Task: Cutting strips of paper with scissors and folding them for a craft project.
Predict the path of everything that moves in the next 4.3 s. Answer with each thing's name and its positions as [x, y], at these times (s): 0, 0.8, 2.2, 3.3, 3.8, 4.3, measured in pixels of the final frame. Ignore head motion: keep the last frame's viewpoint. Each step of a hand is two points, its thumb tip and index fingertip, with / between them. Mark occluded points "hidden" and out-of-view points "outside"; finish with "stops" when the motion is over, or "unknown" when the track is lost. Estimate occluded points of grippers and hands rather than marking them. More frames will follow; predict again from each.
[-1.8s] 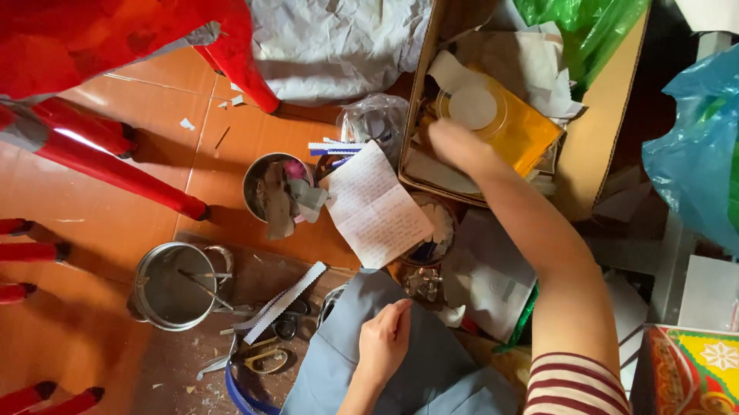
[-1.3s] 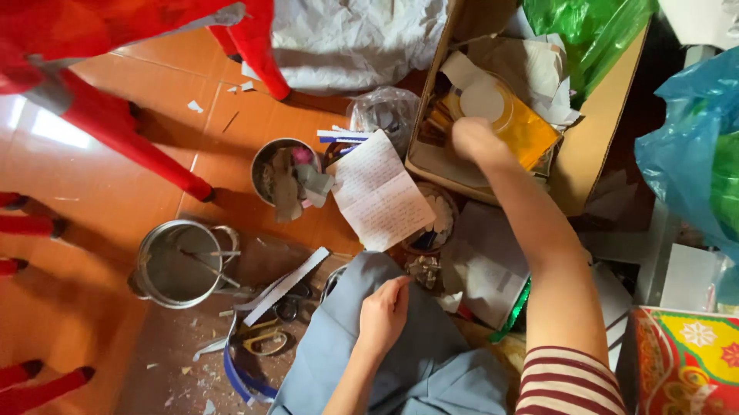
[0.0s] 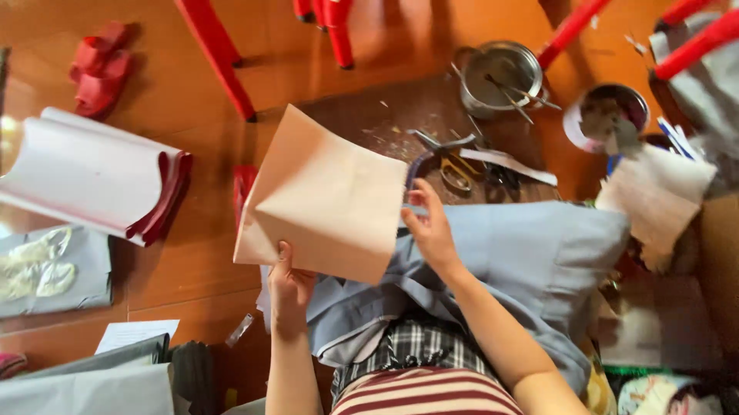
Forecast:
white-backed yellow paper sheet: [323, 198] [303, 260] [294, 275] hidden hidden [286, 285]
bunch of blue and white paper strips: [491, 159] [491, 159] [491, 157] [472, 141] [575, 158] [541, 136]
left hand: [281, 240]/[285, 228] [218, 277]/[247, 247] [255, 297]/[259, 289] unknown
right hand: [404, 209]/[412, 193] [349, 291]/[337, 292] [476, 150]/[473, 144] [479, 106]/[481, 113] [573, 125]/[597, 98] [601, 68]/[636, 43]

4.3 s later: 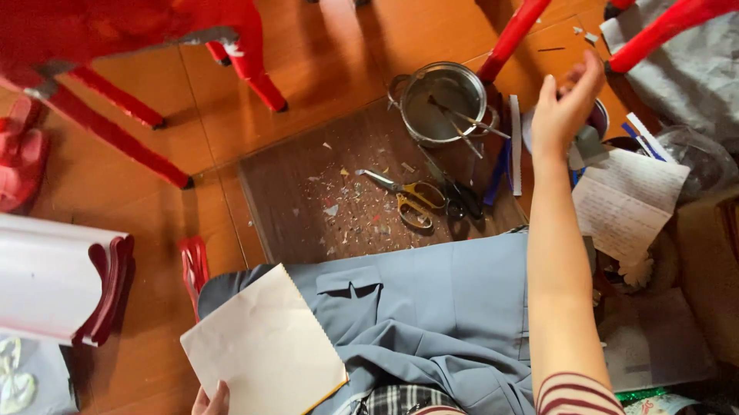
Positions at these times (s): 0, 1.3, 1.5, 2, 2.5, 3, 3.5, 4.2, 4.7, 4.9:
white-backed yellow paper sheet: [264, 346] [231, 358] [230, 356] [224, 334] [203, 352] [222, 342] [225, 340] [221, 346] [227, 356] [234, 367]
black pinking shears: [455, 193] [455, 170] [450, 173] [348, 380] [339, 367] [334, 362] [337, 365] [333, 369] [320, 370] [317, 365]
left hand: [224, 379]/[223, 372] [230, 376]/[204, 372] [237, 382]/[223, 372] [237, 358]/[200, 362] [219, 369]/[165, 376] [239, 368]/[190, 370] [242, 366]/[192, 369] [239, 369]/[188, 369] [247, 378]/[192, 370] [253, 382]/[199, 371]
right hand: [547, 83]/[579, 55] [473, 182]/[470, 164] [466, 194]/[459, 164] outside/[330, 378] outside/[330, 373] [323, 407]/[329, 367] [328, 408]/[333, 365] [327, 400]/[324, 377] [314, 399]/[312, 385] [304, 389]/[306, 366]

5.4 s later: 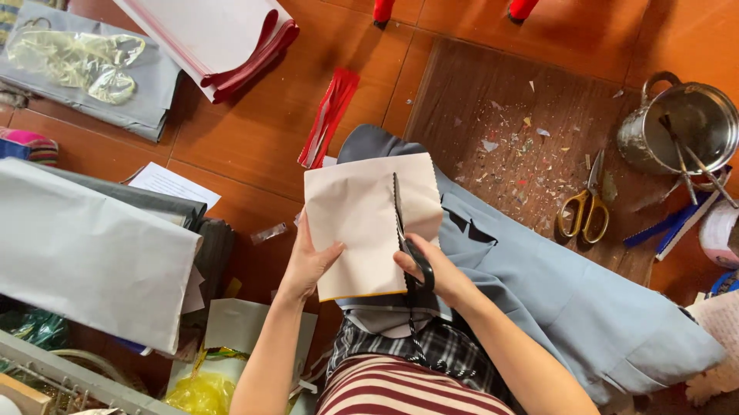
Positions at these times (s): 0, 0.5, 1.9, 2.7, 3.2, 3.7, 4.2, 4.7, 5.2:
white-backed yellow paper sheet: [364, 226] [354, 229] [392, 171] outside outside outside hidden hidden hidden
yellow zigzag-edged paper strip: hidden [417, 189] [455, 248] hidden hidden [425, 130] [453, 156] [425, 207] [395, 222]
black pinking shears: [406, 239] [403, 224] [527, 197] [612, 220] [612, 220] [534, 168] [537, 175] [539, 209] [459, 329]
left hand: [346, 242]/[306, 196] [345, 244]/[303, 196] [394, 206]/[360, 148] unknown
right hand: [390, 255]/[394, 241] [387, 233]/[392, 229] [530, 216]/[535, 194] outside outside [496, 206]/[511, 192] [515, 197]/[536, 175] [512, 231]/[542, 184] [452, 372]/[436, 281]

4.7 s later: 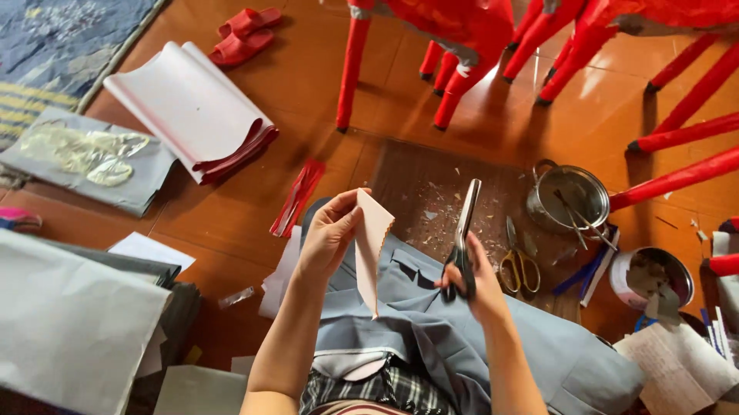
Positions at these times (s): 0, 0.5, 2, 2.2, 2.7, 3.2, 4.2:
yellow zigzag-edged paper strip: [371, 244] [347, 257] [345, 259] [348, 262] [352, 268] [350, 268] [327, 280]
black pinking shears: [461, 248] [396, 317] [465, 241] stops
left hand: [362, 209]/[365, 190] [333, 220]/[339, 203] [314, 224]/[313, 218] [317, 227]/[317, 220] [338, 238]/[339, 232] [344, 235]/[348, 226] [330, 236]/[332, 240]
right hand: [446, 270]/[466, 233] [392, 366]/[381, 301] [395, 298]/[393, 303] [357, 276]/[369, 271] [372, 264]/[372, 264] [364, 280]/[369, 280] [409, 257]/[406, 241]

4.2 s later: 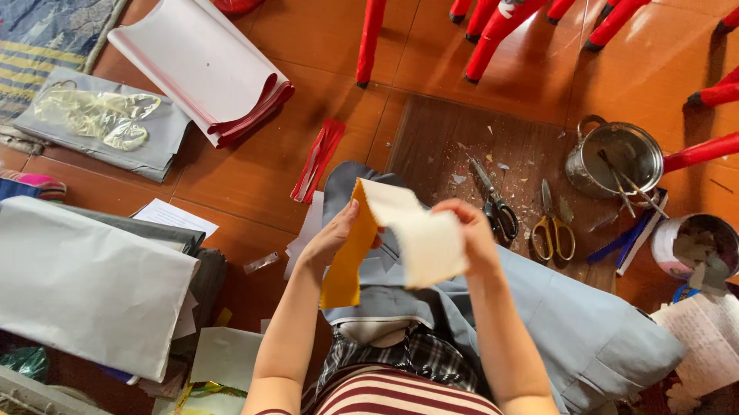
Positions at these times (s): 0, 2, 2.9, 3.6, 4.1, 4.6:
yellow zigzag-edged paper strip: [350, 248] hidden [388, 226] [387, 239] [387, 232] [388, 228]
yellow zigzag-edged paper strip: [425, 240] outside hidden hidden hidden hidden
black pinking shears: [493, 204] [493, 204] [491, 256] [458, 293] [450, 285] [446, 293]
right hand: [436, 224]/[433, 206] outside [473, 289]/[474, 239] [448, 329]/[436, 267] [435, 310]/[432, 264] [433, 313]/[429, 262]

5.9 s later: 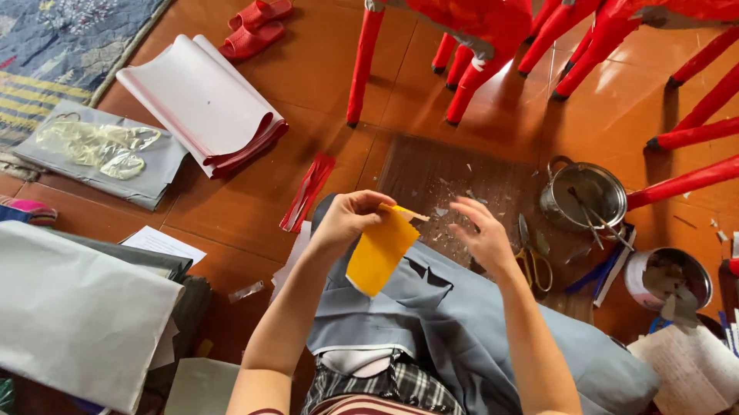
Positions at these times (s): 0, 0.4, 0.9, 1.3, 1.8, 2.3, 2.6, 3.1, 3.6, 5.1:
yellow zigzag-edged paper strip: [382, 247] [436, 298] [416, 262] [422, 262] [424, 262] [412, 272] [410, 273] [411, 273] [408, 281] [433, 244]
left hand: [382, 223]/[389, 202] [377, 219]/[397, 189] [388, 202]/[426, 184] [399, 207]/[436, 232] [441, 229]/[443, 225] [452, 260]/[446, 263] [447, 267]/[444, 271] [436, 262]/[446, 257] [423, 259]/[436, 256] [385, 249]/[384, 213]
right hand: [452, 228]/[455, 209] [485, 260]/[490, 252] [425, 245]/[428, 241] [445, 245]/[443, 235] [442, 237]/[451, 225] [440, 238]/[434, 231] [443, 239]/[437, 233] [437, 240]/[430, 229] [429, 246]/[422, 237] [501, 245]/[504, 244]

